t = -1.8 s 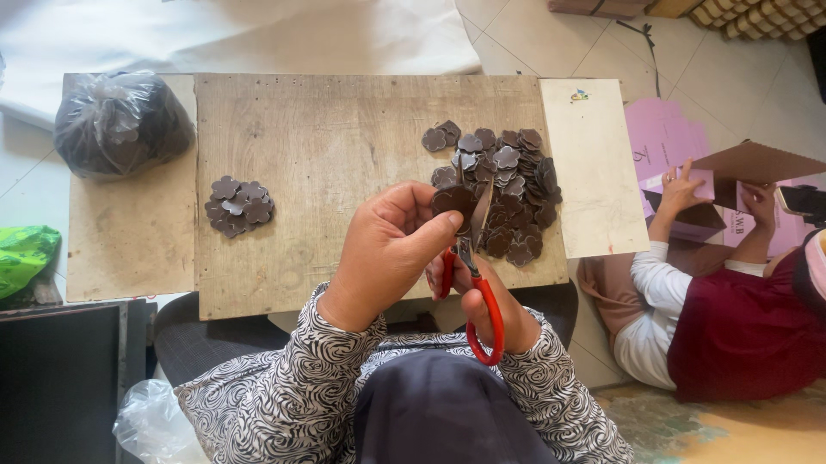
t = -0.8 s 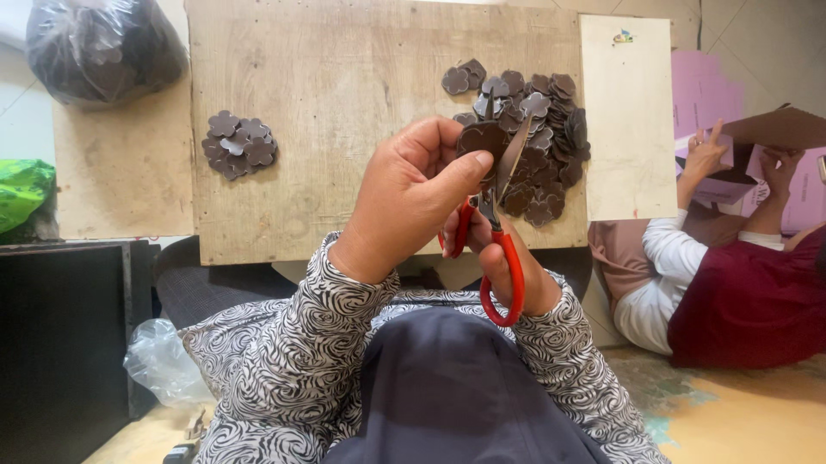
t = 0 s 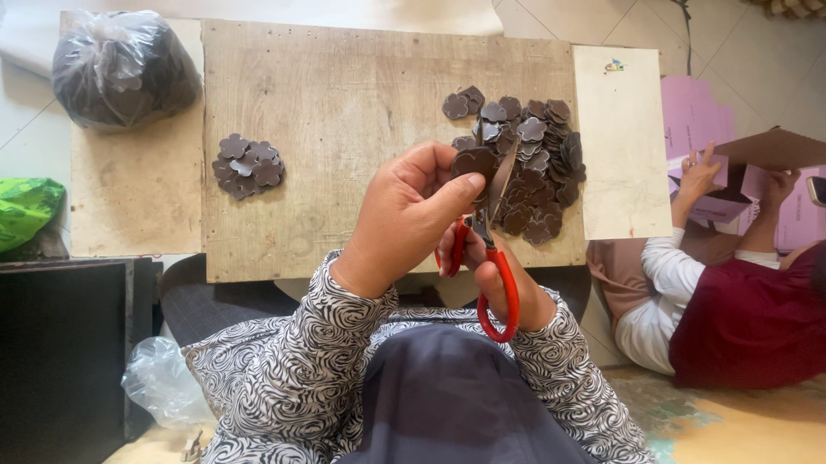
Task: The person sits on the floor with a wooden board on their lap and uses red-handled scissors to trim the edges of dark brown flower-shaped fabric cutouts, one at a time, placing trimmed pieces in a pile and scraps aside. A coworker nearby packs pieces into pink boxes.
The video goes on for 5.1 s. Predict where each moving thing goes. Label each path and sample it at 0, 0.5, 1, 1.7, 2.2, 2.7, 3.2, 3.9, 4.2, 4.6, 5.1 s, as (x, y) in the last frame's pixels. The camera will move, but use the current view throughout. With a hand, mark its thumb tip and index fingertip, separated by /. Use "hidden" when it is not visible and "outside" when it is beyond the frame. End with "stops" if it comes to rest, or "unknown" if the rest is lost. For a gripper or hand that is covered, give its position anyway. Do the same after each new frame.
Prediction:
dark brown flower-shaped cutout: (475, 166) (470, 170) (472, 170) (473, 172) (468, 174) (465, 177) (467, 179) (467, 179) (464, 179) (459, 182) (457, 180)
left hand: (474, 180)/(474, 179) (470, 186)/(468, 184) (470, 184)/(471, 185) (472, 187)/(469, 192) (470, 187)/(471, 188) (466, 190)/(466, 188) (468, 194)/(469, 194) (468, 192)/(473, 190) (465, 185)/(468, 181) (463, 189)/(466, 182) (461, 188)/(460, 180)

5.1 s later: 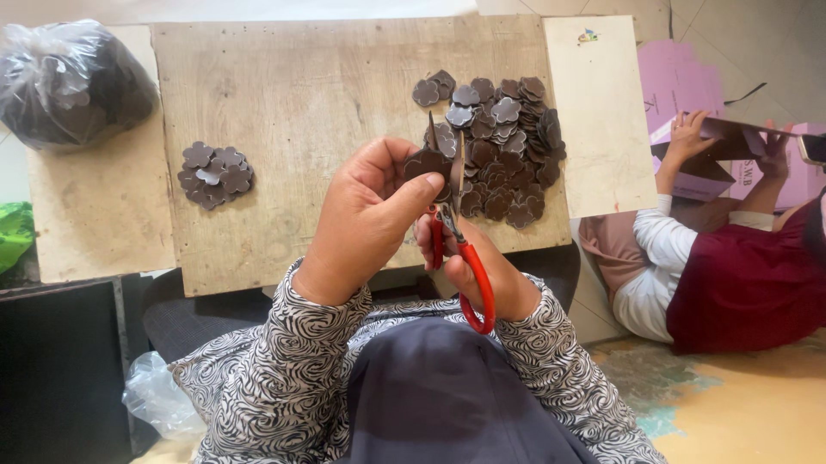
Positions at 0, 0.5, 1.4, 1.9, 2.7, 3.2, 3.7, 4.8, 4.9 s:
right hand: (456, 263)/(417, 239) (450, 264)/(417, 240) (452, 265)/(416, 237) (447, 264)/(416, 234) (447, 260)/(415, 234) (442, 266)/(416, 242) stops

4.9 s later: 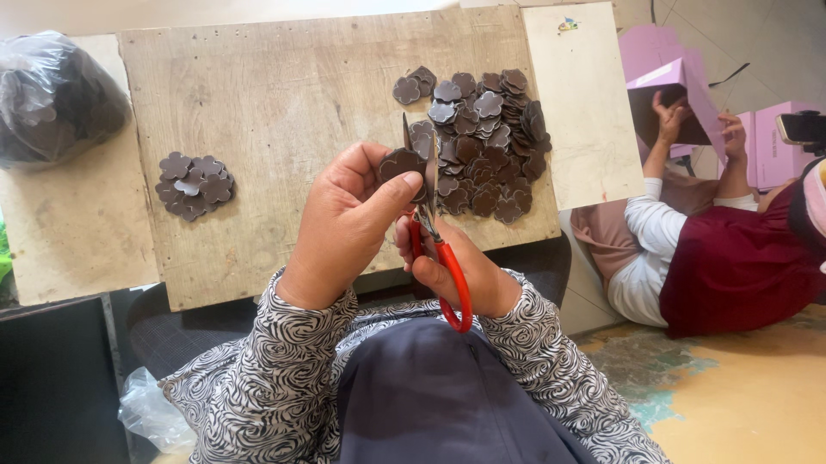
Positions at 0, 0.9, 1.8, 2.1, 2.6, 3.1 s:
right hand: (422, 269)/(399, 245) (441, 265)/(400, 236) (442, 268)/(389, 227) (442, 269)/(385, 231) (438, 268)/(395, 248) (442, 271)/(392, 238)

